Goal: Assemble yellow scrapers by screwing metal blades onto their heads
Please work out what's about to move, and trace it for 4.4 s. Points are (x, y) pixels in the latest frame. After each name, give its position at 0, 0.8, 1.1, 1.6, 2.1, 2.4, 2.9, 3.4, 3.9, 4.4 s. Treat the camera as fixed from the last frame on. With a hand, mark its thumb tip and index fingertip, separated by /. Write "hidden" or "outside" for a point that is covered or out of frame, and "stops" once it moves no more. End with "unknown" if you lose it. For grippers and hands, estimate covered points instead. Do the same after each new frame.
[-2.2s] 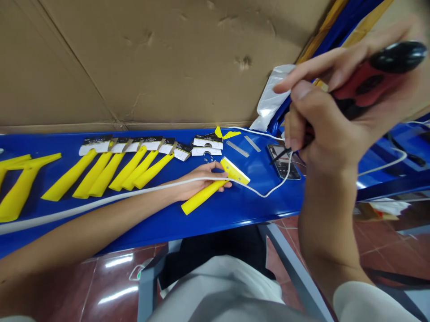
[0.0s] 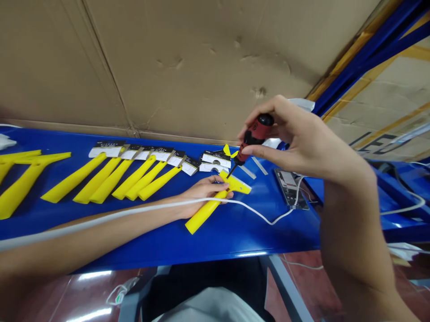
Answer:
red and black screwdriver: (259, 145) (262, 143) (255, 139) (258, 145) (261, 156) (276, 169) (293, 201) (304, 214) (298, 212) (303, 212)
left hand: (232, 186)/(224, 183) (233, 182)/(224, 180) (232, 181)/(225, 181) (233, 183)/(223, 181) (232, 186)/(222, 182) (234, 189)/(224, 182) (235, 194)/(229, 183) (240, 198)/(232, 183) (242, 200)/(230, 186) (244, 203)/(232, 187)

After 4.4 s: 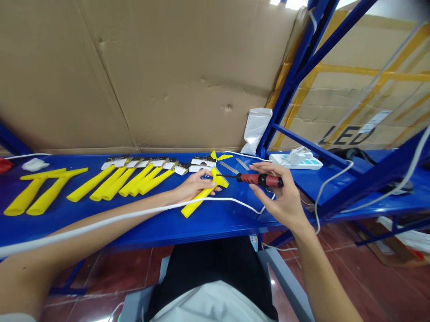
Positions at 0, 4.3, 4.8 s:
yellow scraper with blade: (202, 195) (180, 166) (190, 160)
left hand: (220, 185)/(213, 177) (186, 148)/(191, 153) (197, 148)/(195, 154)

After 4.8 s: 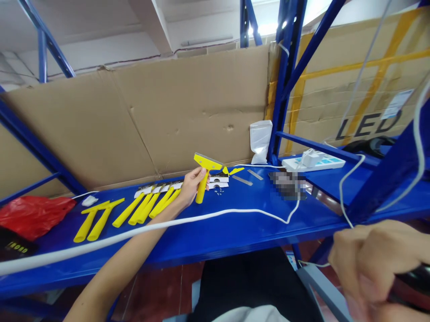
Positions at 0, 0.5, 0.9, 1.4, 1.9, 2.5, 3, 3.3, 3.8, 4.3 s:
yellow scraper with blade: (203, 180) (198, 188) (217, 189) (282, 177) (302, 166) (301, 160) (290, 163) (285, 168) (273, 181) (260, 199)
red and black screwdriver: hidden hidden (335, 196) (357, 189) (382, 188) (371, 185) (354, 186) (350, 186) (326, 192) (316, 190)
cardboard packaging sleeve: (218, 179) (218, 179) (218, 178) (217, 178) (216, 177) (232, 161) (254, 167) (258, 169) (279, 174) (273, 176)
left hand: (207, 169)/(207, 174) (203, 176)/(204, 175) (227, 177)/(231, 184) (245, 167)/(243, 171) (217, 180)/(210, 176) (225, 170)/(227, 174) (242, 179)/(244, 184) (244, 181)/(249, 186) (263, 190)/(259, 186) (270, 178)/(264, 187)

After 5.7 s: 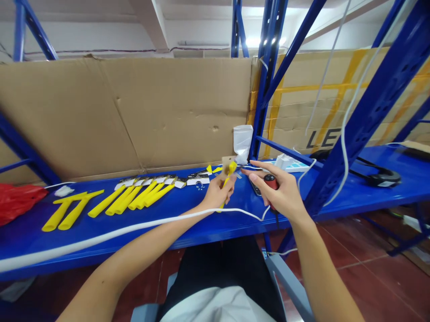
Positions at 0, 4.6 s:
yellow scraper with blade: (226, 184) (94, 205)
cardboard packaging sleeve: (229, 167) (110, 189)
yellow scraper handle: (75, 211) (186, 181)
left hand: (238, 175)/(235, 182) (189, 173)/(188, 163)

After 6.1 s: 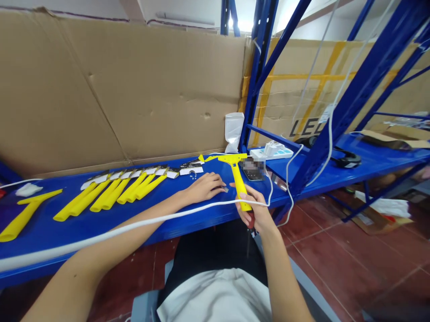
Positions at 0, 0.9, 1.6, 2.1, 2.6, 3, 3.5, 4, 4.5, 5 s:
red and black screwdriver: (251, 225) (244, 241) stops
yellow scraper handle: (240, 182) (233, 203) (231, 206) stops
metal blade: hidden (211, 165) (220, 176) (217, 177) (218, 180) (221, 182) stops
left hand: (225, 190)/(225, 189) (214, 164)/(213, 163) (223, 175)/(221, 171) (221, 173)/(218, 171) (222, 176)/(220, 173) (226, 180)/(225, 177) (224, 179)/(224, 178) (225, 178)/(224, 181) (228, 179)/(226, 184) (228, 181)/(225, 183)
right hand: (238, 194)/(230, 185) (236, 214)/(228, 200) stops

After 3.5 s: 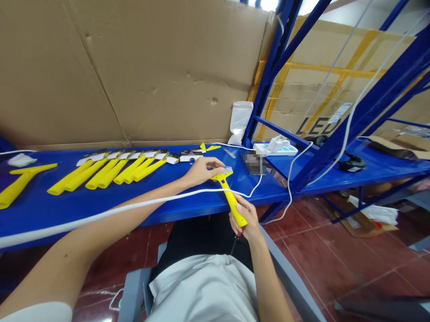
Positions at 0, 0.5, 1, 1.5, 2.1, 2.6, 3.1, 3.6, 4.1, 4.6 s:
small yellow clamp plate: (213, 148) (213, 148) (213, 148) (213, 148) (213, 148) (213, 148) (213, 148) (214, 149) (225, 128) (221, 155)
left hand: (226, 169)/(225, 168) (227, 167)/(225, 171) (230, 169)/(227, 174) (229, 171)/(226, 174) (226, 173)/(223, 174) (224, 160)/(221, 171) (215, 151)/(213, 146) (214, 150)/(214, 152) (229, 129)/(230, 126) (227, 155)/(223, 151)

